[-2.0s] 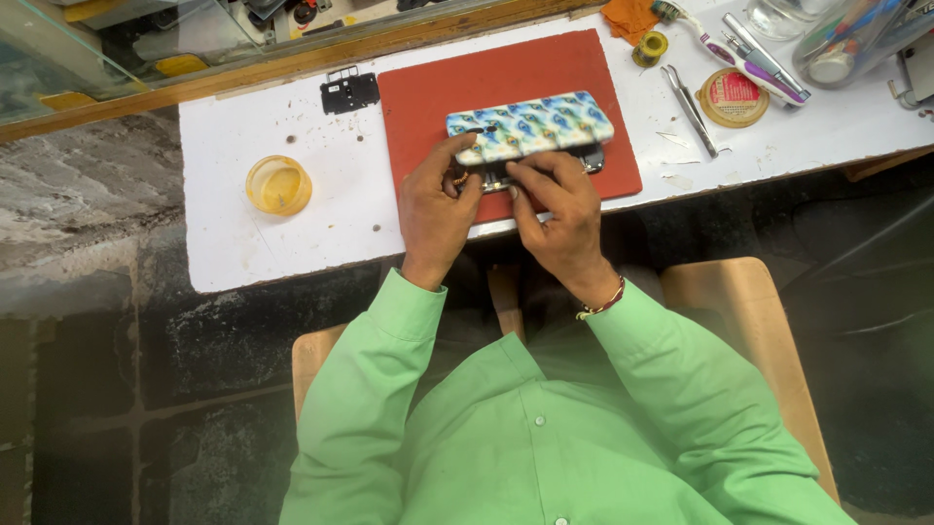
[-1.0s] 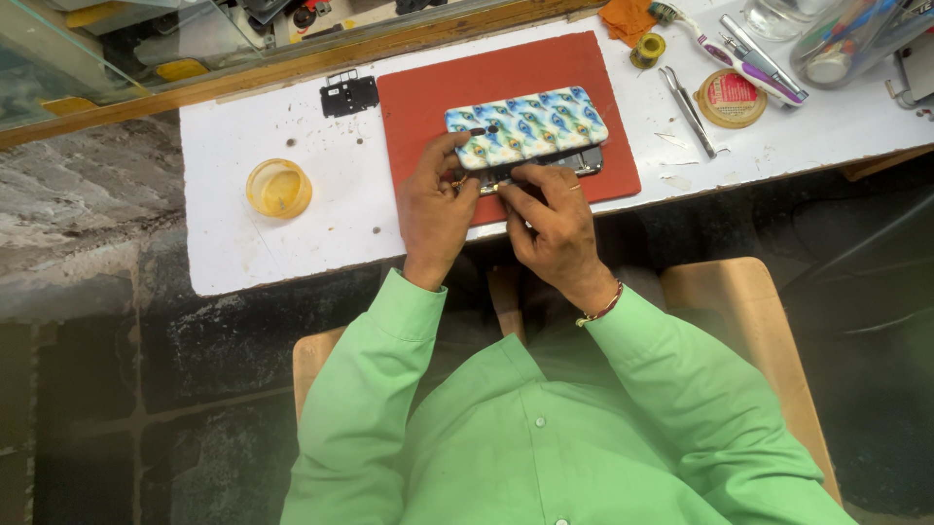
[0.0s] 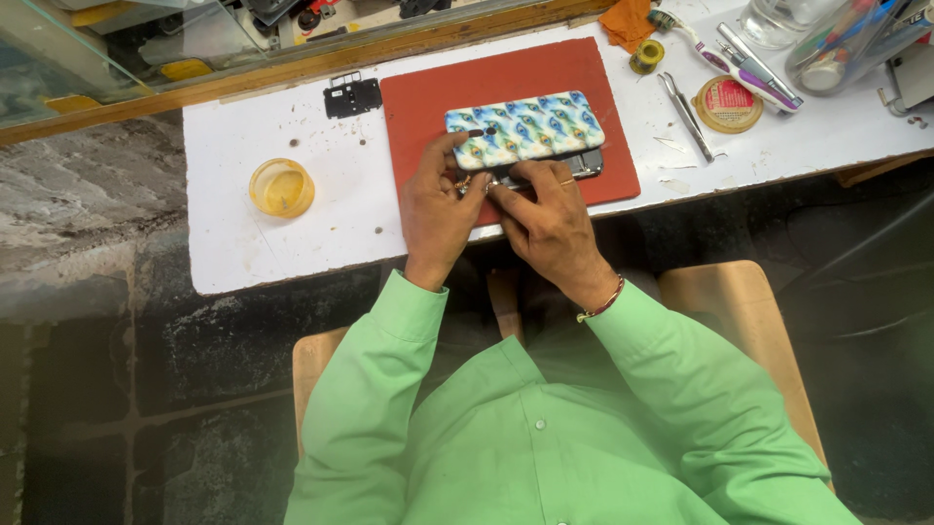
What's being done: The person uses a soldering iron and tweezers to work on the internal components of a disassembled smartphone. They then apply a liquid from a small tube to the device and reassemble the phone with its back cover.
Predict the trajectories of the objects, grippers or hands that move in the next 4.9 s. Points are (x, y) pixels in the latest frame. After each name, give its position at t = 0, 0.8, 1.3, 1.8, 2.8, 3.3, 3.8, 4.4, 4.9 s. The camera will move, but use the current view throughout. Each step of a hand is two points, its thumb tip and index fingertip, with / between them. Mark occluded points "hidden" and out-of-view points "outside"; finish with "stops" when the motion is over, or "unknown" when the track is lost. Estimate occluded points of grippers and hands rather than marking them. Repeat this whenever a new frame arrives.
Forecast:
black inner phone cover plate: (353, 98) (353, 98) (353, 96) (356, 99) (338, 81) (462, 204) (491, 209) (528, 235) (530, 226)
left hand: (485, 178)/(466, 135) (489, 186)/(458, 130) (363, 98)/(333, 50) (374, 125)/(351, 82) (344, 94)/(328, 53) (457, 209)/(445, 190) (479, 221)/(476, 209) (507, 250)/(506, 251) (520, 246)/(521, 258)
right hand: (504, 206)/(493, 183) (541, 179)/(533, 155) (527, 163)/(532, 98) (530, 151)/(535, 94) (542, 144)/(547, 89) (517, 230)/(525, 199) (515, 248)/(529, 193) (546, 242)/(562, 212) (532, 262)/(552, 225)

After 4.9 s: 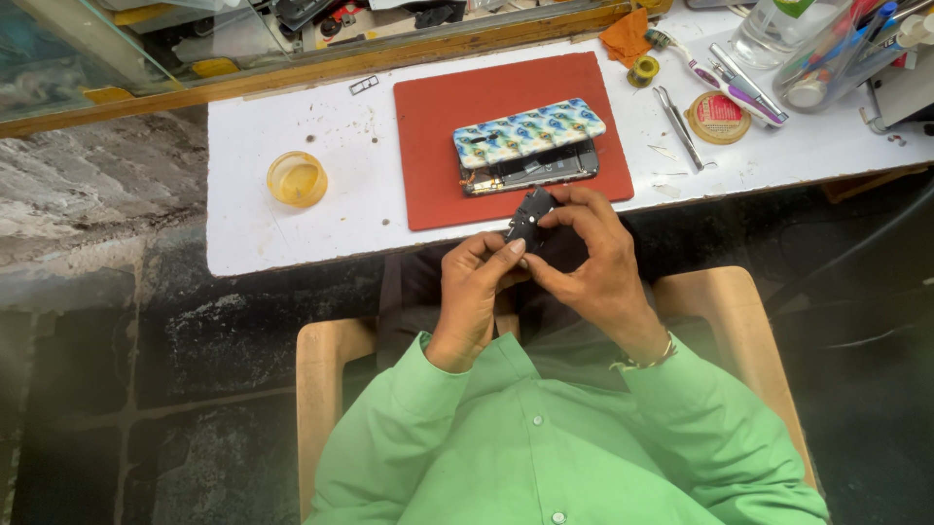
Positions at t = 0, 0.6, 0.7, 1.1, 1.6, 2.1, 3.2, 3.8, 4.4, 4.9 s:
blue-green patterned phone back cover: (528, 133) (532, 130) (537, 131) (538, 133) (533, 116) (519, 98) (513, 94) (515, 92) (532, 116) (535, 122)
black inner phone cover plate: (528, 222) (554, 191) (552, 188) (551, 181) (527, 178) (527, 163) (570, 146) (544, 152) (562, 153) (579, 159)
left hand: (519, 242)/(519, 253) (512, 181)/(482, 99) (512, 184)/(484, 100) (524, 175)/(481, 104) (508, 167)/(489, 108) (512, 148)/(484, 95) (500, 137)/(486, 92) (492, 142)/(483, 93) (514, 171)/(487, 96) (518, 164)/(488, 98)
right hand: (530, 257)/(549, 223) (558, 228)/(564, 182) (557, 225)/(563, 178) (555, 214)/(558, 168) (537, 208)/(530, 158) (534, 198)/(529, 150) (559, 171)/(561, 121) (526, 149)/(528, 120) (568, 172)/(581, 124) (554, 164)/(576, 131)

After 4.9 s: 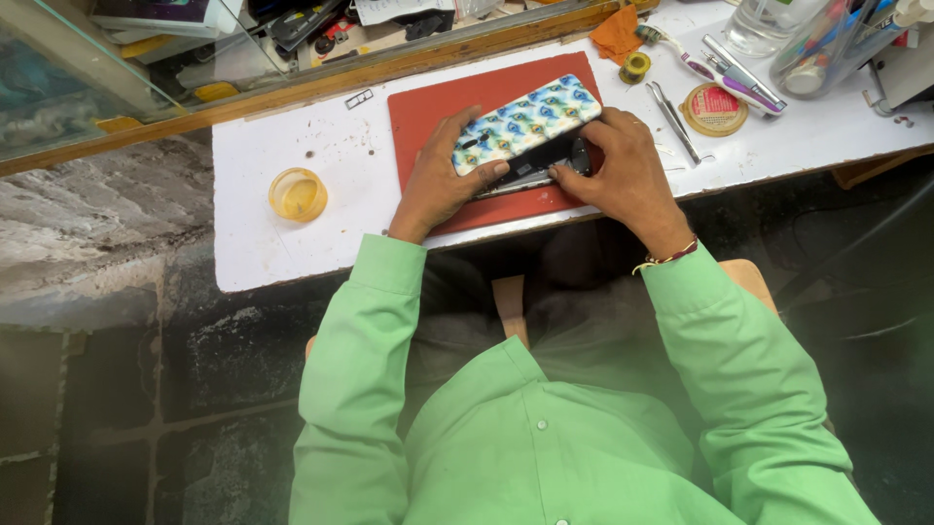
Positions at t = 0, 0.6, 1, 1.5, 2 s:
black inner phone cover plate: (574, 159) (527, 180) (558, 163) hidden hidden
left hand: (513, 167)/(481, 103) (513, 161)/(479, 101) (507, 148)/(482, 100) stops
right hand: (549, 166)/(570, 132) (532, 209)/(545, 157) (547, 180)/(561, 133) (489, 186)/(489, 184) (484, 182)/(489, 187)

